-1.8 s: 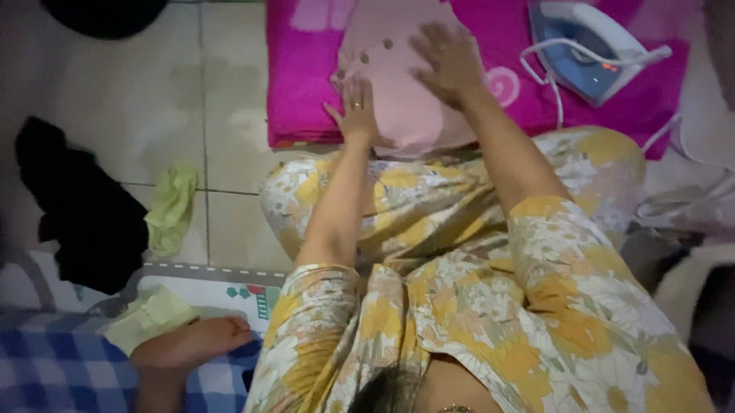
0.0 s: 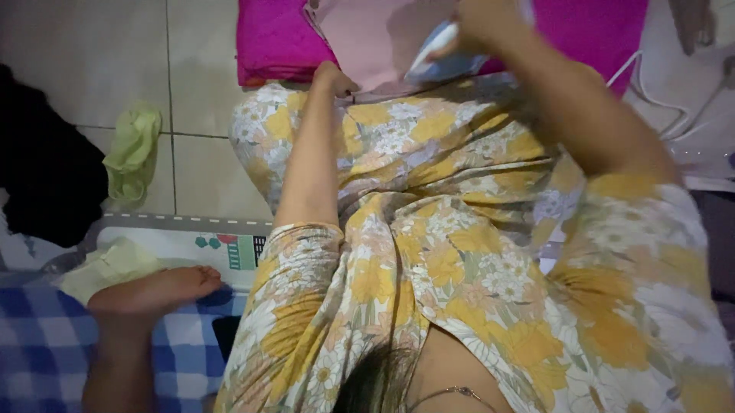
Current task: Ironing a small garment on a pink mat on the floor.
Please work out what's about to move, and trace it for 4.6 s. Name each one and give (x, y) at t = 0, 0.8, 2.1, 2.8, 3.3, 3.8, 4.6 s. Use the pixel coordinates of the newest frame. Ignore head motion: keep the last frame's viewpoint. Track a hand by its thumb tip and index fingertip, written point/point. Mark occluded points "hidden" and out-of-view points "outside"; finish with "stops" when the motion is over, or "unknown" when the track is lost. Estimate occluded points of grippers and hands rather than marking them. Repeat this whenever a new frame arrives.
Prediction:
blue and white electric iron: (462, 52) (433, 61) (423, 32) (400, 20) (390, 24) (411, 31) (430, 32)
left hand: (364, 88)/(348, 92) (350, 75)/(335, 60) (353, 76)/(338, 67) (352, 78)/(341, 67) (353, 68)/(335, 31) stops
right hand: (429, 71)/(455, 34) (407, 73)/(439, 41) (394, 44)/(415, 4) (371, 19)/outside (358, 19)/(393, 4) (381, 26)/(417, 12) (401, 19)/(436, 11)

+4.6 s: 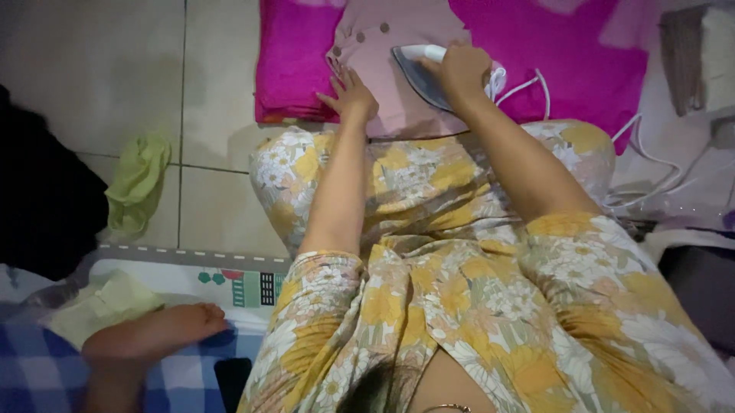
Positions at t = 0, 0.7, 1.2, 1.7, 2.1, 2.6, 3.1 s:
blue and white electric iron: (442, 76) (447, 73) (451, 33) (450, 93) (420, 61) (445, 94) (446, 38)
right hand: (414, 62)/(448, 57) (421, 54)/(449, 53) (433, 6)/outside (424, 107)/(452, 78) (394, 56)/(426, 38) (421, 90)/(453, 75) (419, 34)/(450, 13)

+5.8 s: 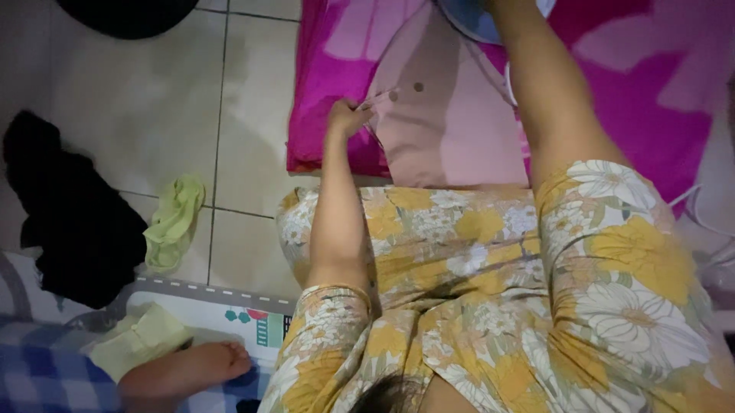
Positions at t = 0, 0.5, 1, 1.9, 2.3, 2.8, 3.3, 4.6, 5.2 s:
small pale pink buttoned garment: (442, 112) (443, 103) (443, 121) (444, 127) (441, 129) (442, 124) (435, 124) (434, 116) (432, 126)
blue and white electric iron: hidden (627, 110) (559, 123) (468, 150) (439, 128) (469, 140) (456, 124) (502, 104) (461, 148)
left hand: (372, 112)/(359, 111) (370, 98)/(344, 86) (400, 139)/(384, 126) (401, 156)/(384, 142) (402, 156)/(376, 139) (410, 132)/(385, 96) (409, 157)/(379, 102) (405, 139)/(375, 103) (385, 119)/(376, 102)

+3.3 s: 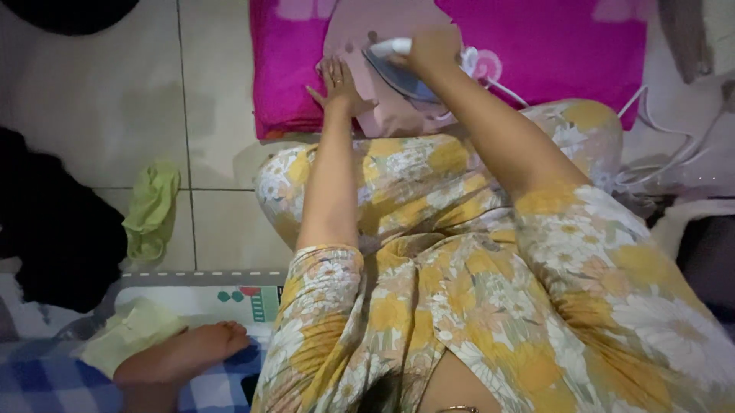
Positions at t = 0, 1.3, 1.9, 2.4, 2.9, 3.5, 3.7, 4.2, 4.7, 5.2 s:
small pale pink buttoned garment: (396, 69) (394, 61) (394, 71) (396, 70) (397, 77) (408, 93) (412, 95) (385, 75) (388, 66) (397, 61)
blue and white electric iron: (416, 67) (456, 41) (424, 87) (493, 75) (570, 62) stops
left hand: (377, 105)/(339, 56) (370, 87)/(336, 58) (348, 70)/(337, 54) (380, 147)/(379, 132) (389, 132)/(383, 131) (397, 149)/(392, 144) (400, 156)/(399, 147) (358, 110)/(348, 96) (367, 94)/(347, 59) (388, 113)/(359, 74)
right hand: (388, 60)/(417, 45) (429, 16)/(461, 20) (405, 100)/(428, 67) unknown

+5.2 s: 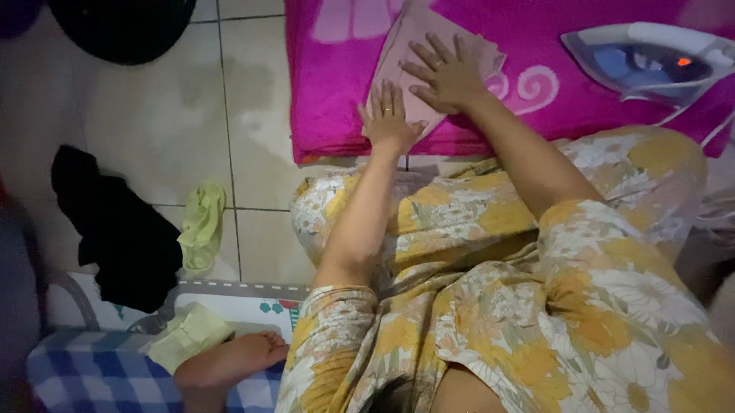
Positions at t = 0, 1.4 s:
right hand: (411, 88)/(400, 61) (384, 76)/(377, 55)

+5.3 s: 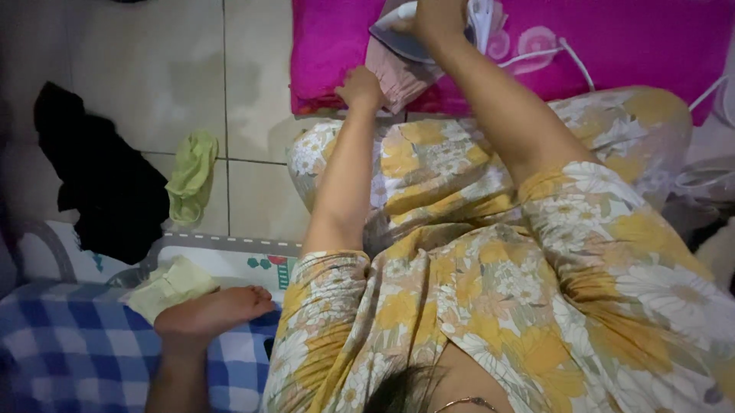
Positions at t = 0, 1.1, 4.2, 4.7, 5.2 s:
small pale pink buttoned garment: (416, 55) (417, 49) (427, 52) (430, 51) (419, 57)
blue and white electric iron: (427, 29) (442, 46) hidden hidden (439, 31)
left hand: (381, 96)/(358, 71) (384, 80)/(367, 77) (365, 97)/(360, 87) (362, 99)/(360, 92) (370, 99)/(365, 90)
right hand: (392, 30)/(422, 3) (418, 45)/(447, 20) unknown

